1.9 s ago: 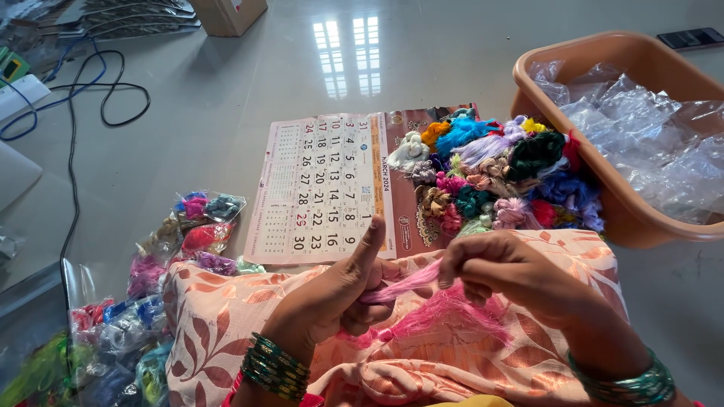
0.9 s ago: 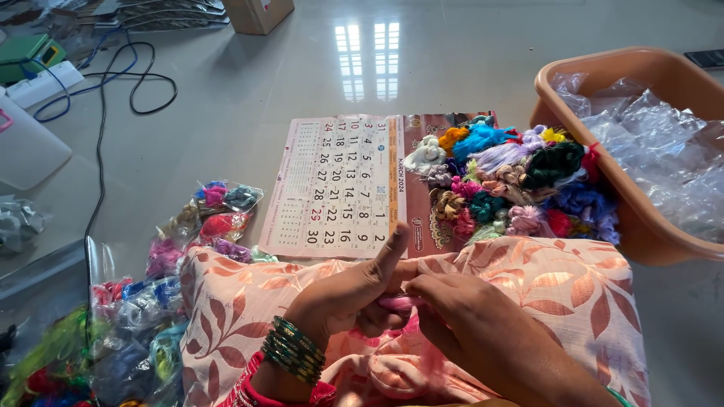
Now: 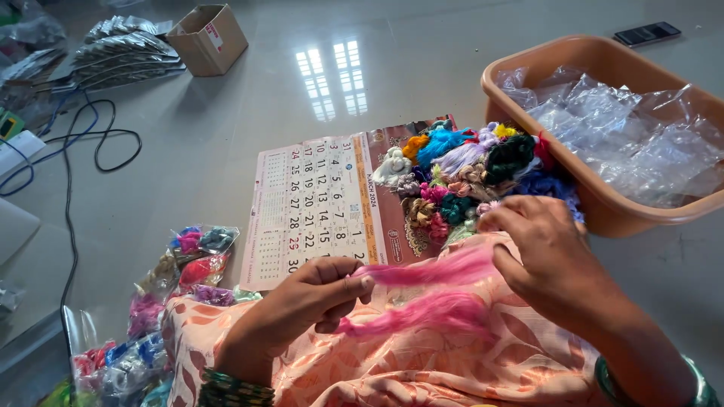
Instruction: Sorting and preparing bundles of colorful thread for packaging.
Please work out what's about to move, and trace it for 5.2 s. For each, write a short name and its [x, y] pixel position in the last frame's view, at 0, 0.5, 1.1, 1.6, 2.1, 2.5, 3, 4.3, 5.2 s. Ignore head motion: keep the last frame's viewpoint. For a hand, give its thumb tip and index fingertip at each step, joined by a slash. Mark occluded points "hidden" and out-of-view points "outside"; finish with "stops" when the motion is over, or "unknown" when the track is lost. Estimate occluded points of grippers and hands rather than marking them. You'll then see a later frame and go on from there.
pink thread bundle: [390, 280] [358, 311] [356, 285] [342, 288] [379, 296] [344, 244] [325, 265] [323, 273] [331, 242]
left hand: [362, 276]/[363, 297] [356, 255]/[371, 305] [319, 260]/[332, 285] [309, 273]/[324, 303] [382, 319]/[383, 259] [336, 264]/[342, 274] [332, 237]/[345, 245] [321, 233]/[333, 240] [345, 242]/[350, 250]
right hand: [481, 241]/[485, 235] [378, 290]/[353, 264] [469, 261]/[477, 282] [462, 255]/[466, 274] [399, 258]/[413, 278] [391, 197]/[399, 214] [350, 252]/[345, 255] [342, 238]/[340, 220] [355, 242]/[361, 228]

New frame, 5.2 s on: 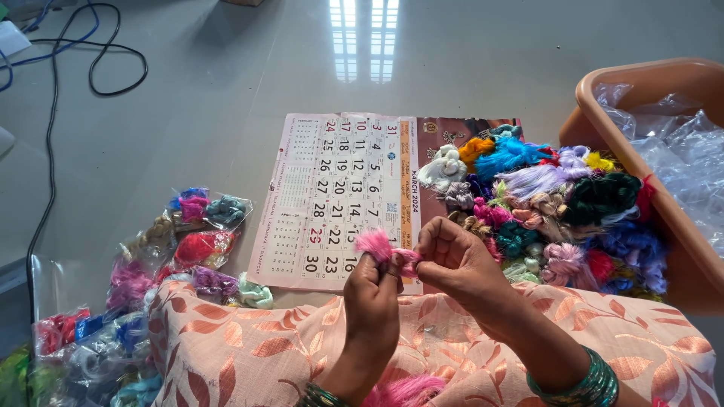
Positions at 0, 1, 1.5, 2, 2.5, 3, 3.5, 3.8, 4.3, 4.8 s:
pink thread bundle: [382, 258] [384, 258] [387, 251] [396, 258] [408, 241] [389, 383] [399, 269] [379, 322] [373, 326] [373, 318]
left hand: [397, 259]/[402, 270] [391, 267]/[394, 275] [412, 270]/[422, 266] [411, 269]/[413, 271] [422, 268]/[417, 258] [406, 266]/[404, 261] [404, 257]/[407, 264] [392, 256]/[404, 257] [404, 254]/[404, 253] [393, 254]/[401, 258]
right hand: [416, 267]/[427, 251] [397, 274]/[388, 259] [409, 251]/[398, 252] [413, 244]/[405, 246] [421, 237]/[415, 242] [411, 268]/[405, 237] [405, 264]/[405, 245] [408, 258]/[399, 262] [417, 249]/[410, 257] [409, 253]/[410, 245]

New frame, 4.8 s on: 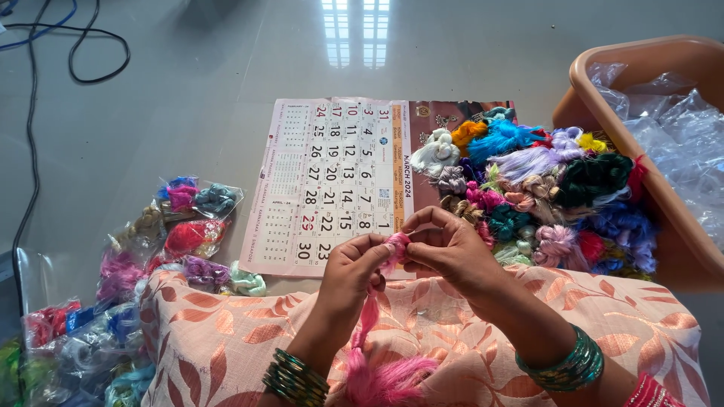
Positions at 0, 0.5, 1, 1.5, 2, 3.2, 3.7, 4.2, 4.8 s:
pink thread bundle: [370, 308] [365, 310] [371, 307] [363, 314] [361, 313] [390, 245] [393, 242] [388, 247] [386, 257]
left hand: [389, 244]/[397, 248] [381, 247]/[394, 250] [377, 237]/[389, 238] [389, 253]/[401, 243] [388, 246]/[394, 244] [394, 247]/[394, 240] [392, 246]/[390, 237] [390, 250]/[391, 242] [399, 260]/[398, 253]
right hand: [405, 242]/[406, 234] [395, 249]/[392, 236] [402, 245]/[397, 232] [425, 233]/[416, 233] [443, 210]/[426, 217] [446, 205]/[435, 206] [434, 225]/[425, 219] [413, 268]/[398, 216] [425, 250]/[421, 242]

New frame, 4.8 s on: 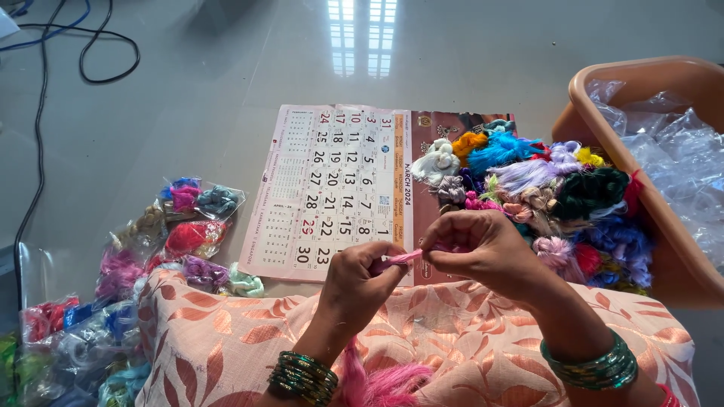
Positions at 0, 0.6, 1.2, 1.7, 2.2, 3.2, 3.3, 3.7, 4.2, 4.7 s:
pink thread bundle: [390, 261] [377, 268] [388, 260] [412, 241] [411, 217] [405, 240] [430, 256] [404, 326] outside [445, 406]
left hand: [403, 265]/[402, 258] [408, 266]/[406, 256] [394, 270]/[395, 258] [351, 280]/[355, 295] [305, 235]/[321, 248] [426, 307]/[389, 223] [421, 307]/[425, 284] [381, 295]/[395, 318] [447, 404]/outside outside
right hand: [429, 255]/[426, 248] [424, 294]/[400, 220] [465, 220]/[452, 205] [534, 173]/[526, 164] [544, 178]/[539, 168] [450, 209]/[430, 173] [545, 181]/[512, 141] [606, 347]/[560, 359] [503, 404]/[474, 375] outside/[462, 384]

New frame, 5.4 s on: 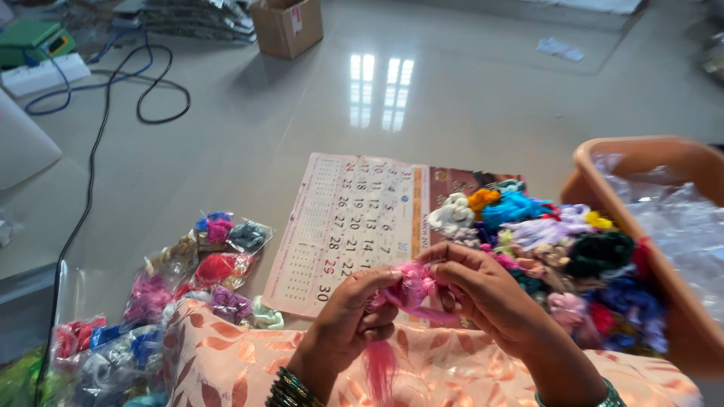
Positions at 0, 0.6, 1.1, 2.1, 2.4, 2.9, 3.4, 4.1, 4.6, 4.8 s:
pink thread bundle: [405, 296] [407, 268] [411, 275] [452, 217] [465, 212] [453, 254] [452, 233] [458, 225] stops
left hand: [393, 273]/[392, 291] [411, 284]/[400, 255] [374, 277]/[386, 267] [415, 242]/[409, 233] [383, 270]/[381, 284] [360, 241]/[366, 242] [434, 276]/[418, 215] [388, 233]/[395, 218] [397, 261]/[388, 261] [422, 280]/[411, 233]
right hand: [433, 264]/[419, 263] [431, 252]/[427, 224] [443, 261]/[438, 257] [470, 223]/[456, 214] [496, 210]/[479, 205] [457, 248]/[453, 265] [467, 227]/[456, 225] [477, 218]/[465, 219] [486, 210]/[471, 206] [476, 217]/[462, 218]

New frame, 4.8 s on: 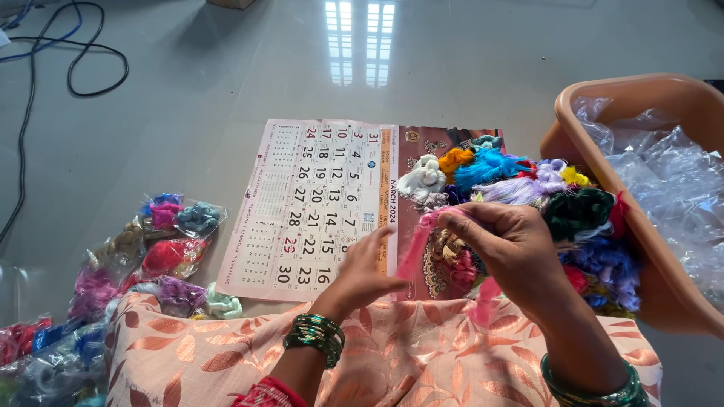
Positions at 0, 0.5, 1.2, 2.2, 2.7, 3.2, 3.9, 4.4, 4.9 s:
left hand: [403, 278]/[392, 228] [359, 269]/[357, 264] [372, 281]/[377, 280] [444, 241]/[436, 213] [376, 302]/[375, 271] [398, 258]/[403, 260] [427, 239]/[421, 238] [354, 289]/[354, 286] [426, 247]/[423, 246]
right hand: [454, 218]/[439, 217] [481, 203]/[467, 200] [463, 213]/[451, 207] [448, 224]/[434, 221] [469, 216]/[455, 214] [466, 215]/[450, 211] [453, 222]/[436, 220] [468, 209]/[455, 204] [459, 218]/[446, 216]

